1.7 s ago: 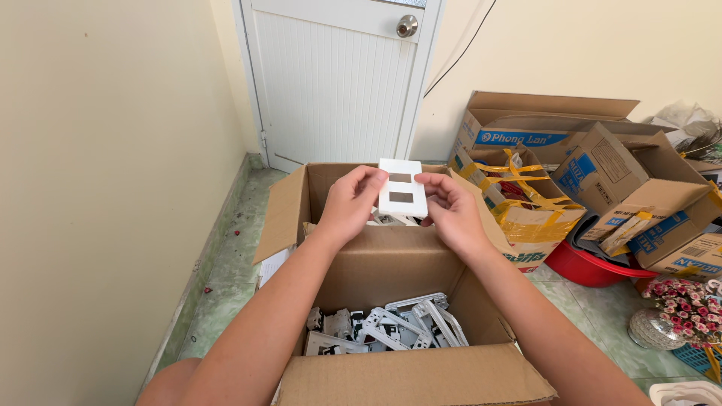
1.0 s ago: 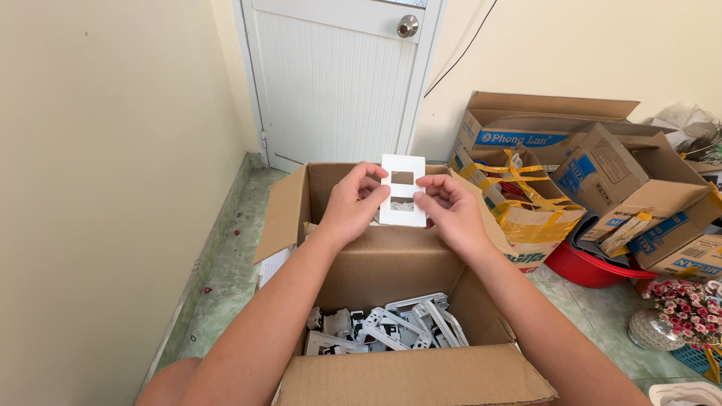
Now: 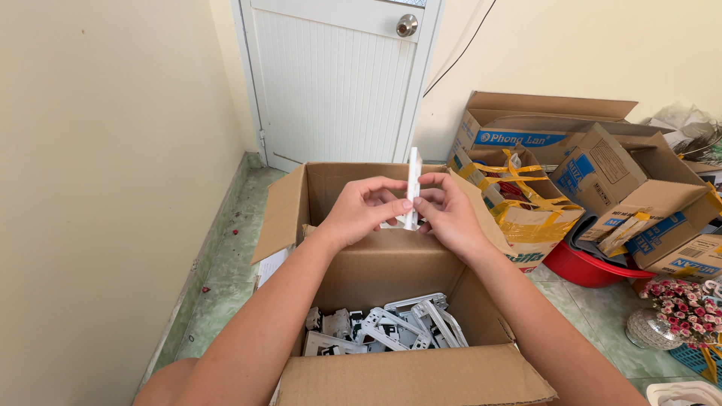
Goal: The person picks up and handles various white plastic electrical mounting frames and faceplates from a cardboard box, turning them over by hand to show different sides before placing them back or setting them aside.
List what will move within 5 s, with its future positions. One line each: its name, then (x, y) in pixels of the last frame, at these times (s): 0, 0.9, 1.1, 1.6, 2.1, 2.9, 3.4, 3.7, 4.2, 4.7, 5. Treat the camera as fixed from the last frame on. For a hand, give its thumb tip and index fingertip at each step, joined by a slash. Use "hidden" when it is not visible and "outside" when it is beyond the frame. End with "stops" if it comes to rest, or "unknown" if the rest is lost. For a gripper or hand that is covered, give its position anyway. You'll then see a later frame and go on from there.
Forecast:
white two-hole faceplate: (413, 188) (399, 205) (401, 192) (414, 180) (403, 187) (410, 183) (403, 184) (406, 183) (403, 185) (420, 189) (416, 191)
left hand: (410, 206)/(408, 186) (400, 207)/(404, 193) (393, 196)/(396, 189) (391, 192)/(393, 183) (398, 198)/(388, 178) (400, 198)/(398, 185) (391, 181)/(389, 180) (379, 166)/(391, 182) (389, 185)/(377, 172) (419, 217)/(419, 189) (416, 215)/(415, 189)
right hand: (417, 202)/(420, 182) (388, 222)/(405, 199) (401, 204)/(413, 189) (432, 185)/(423, 180) (418, 195)/(427, 170) (417, 195)/(420, 180) (426, 204)/(417, 182) (421, 190)/(419, 189) (419, 195)/(419, 181) (424, 199)/(421, 186) (423, 201)/(422, 185)

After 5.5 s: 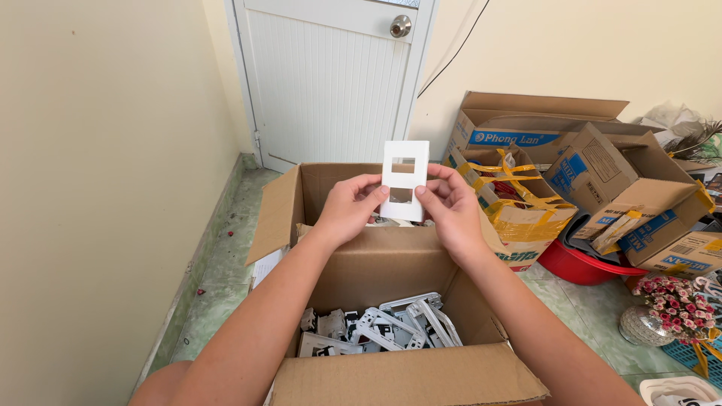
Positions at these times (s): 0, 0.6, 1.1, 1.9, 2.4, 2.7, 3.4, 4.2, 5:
white two-hole faceplate: (403, 180) (406, 192) (405, 180) (401, 190) (402, 190) (398, 191) (400, 191) (415, 195) (396, 207)
left hand: (387, 188)/(386, 178) (395, 191)/(402, 191) (386, 183)/(385, 183) (386, 196)/(387, 180) (386, 198)/(390, 181) (384, 189)/(385, 179) (387, 188)/(383, 177) (412, 216)/(409, 190) (395, 204)/(403, 194)
right hand: (418, 189)/(423, 170) (397, 208)/(405, 191) (422, 185)/(416, 184) (408, 198)/(422, 180) (410, 196)/(419, 185) (420, 193)/(413, 184) (426, 188)/(413, 184) (406, 207)/(405, 190) (386, 226)/(403, 198)

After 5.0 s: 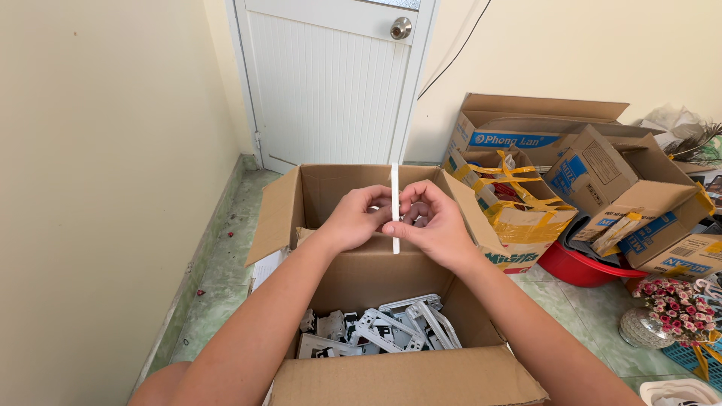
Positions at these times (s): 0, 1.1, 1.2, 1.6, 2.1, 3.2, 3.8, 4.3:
white plastic mounting frame: (387, 333) (387, 333) (387, 333) (390, 332) (379, 331) (382, 176) (384, 166) (387, 166)
left hand: (394, 205)/(402, 196) (373, 176)/(369, 185) (377, 180)/(372, 190) (383, 187)/(377, 201) (385, 190)/(375, 203) (372, 182)/(377, 175) (373, 181)/(376, 168) (373, 181)/(377, 168)
right hand: (385, 227)/(402, 200) (397, 217)/(391, 217) (380, 272)/(371, 269) (388, 334)/(377, 308) (394, 359)/(386, 311) (394, 183)/(384, 168) (399, 175)/(395, 161) (398, 179)/(400, 167)

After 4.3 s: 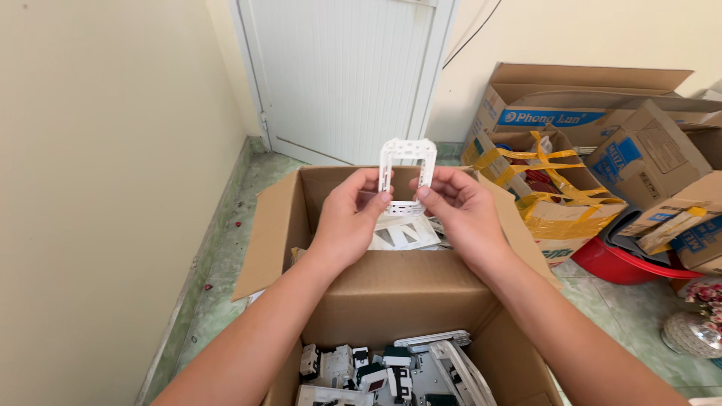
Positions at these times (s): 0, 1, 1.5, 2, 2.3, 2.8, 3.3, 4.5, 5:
white plastic mounting frame: (405, 177) (406, 183) (410, 183) (405, 186) (424, 203) (410, 188) (407, 214) (413, 184) (419, 192)
left hand: (387, 194)/(391, 175) (386, 194)/(391, 179) (373, 172)/(394, 182) (389, 191)/(386, 173) (428, 226)/(427, 189) (394, 201)/(391, 179) (405, 213)/(417, 191) (391, 198)/(393, 176) (390, 199)/(396, 188)
right hand: (419, 190)/(421, 173) (436, 195)/(426, 175) (429, 190)/(424, 181) (421, 201)/(424, 180) (411, 214)/(409, 186) (425, 195)/(425, 176) (395, 237)/(407, 200) (426, 200)/(436, 179) (427, 195)/(432, 183)

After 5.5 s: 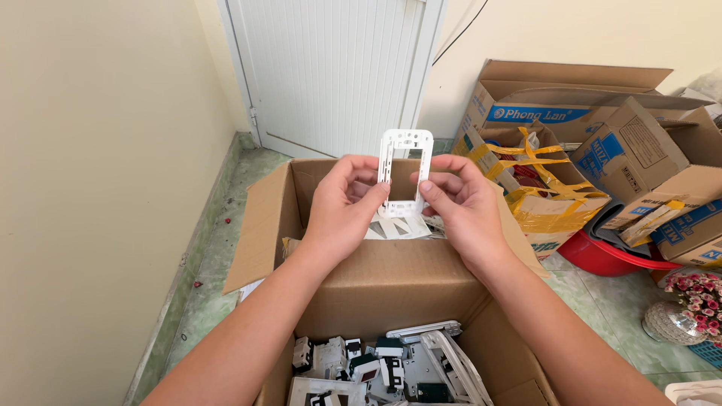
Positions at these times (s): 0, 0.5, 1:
left hand: (384, 189)/(385, 171) (377, 169)/(385, 171) (382, 187)/(385, 176)

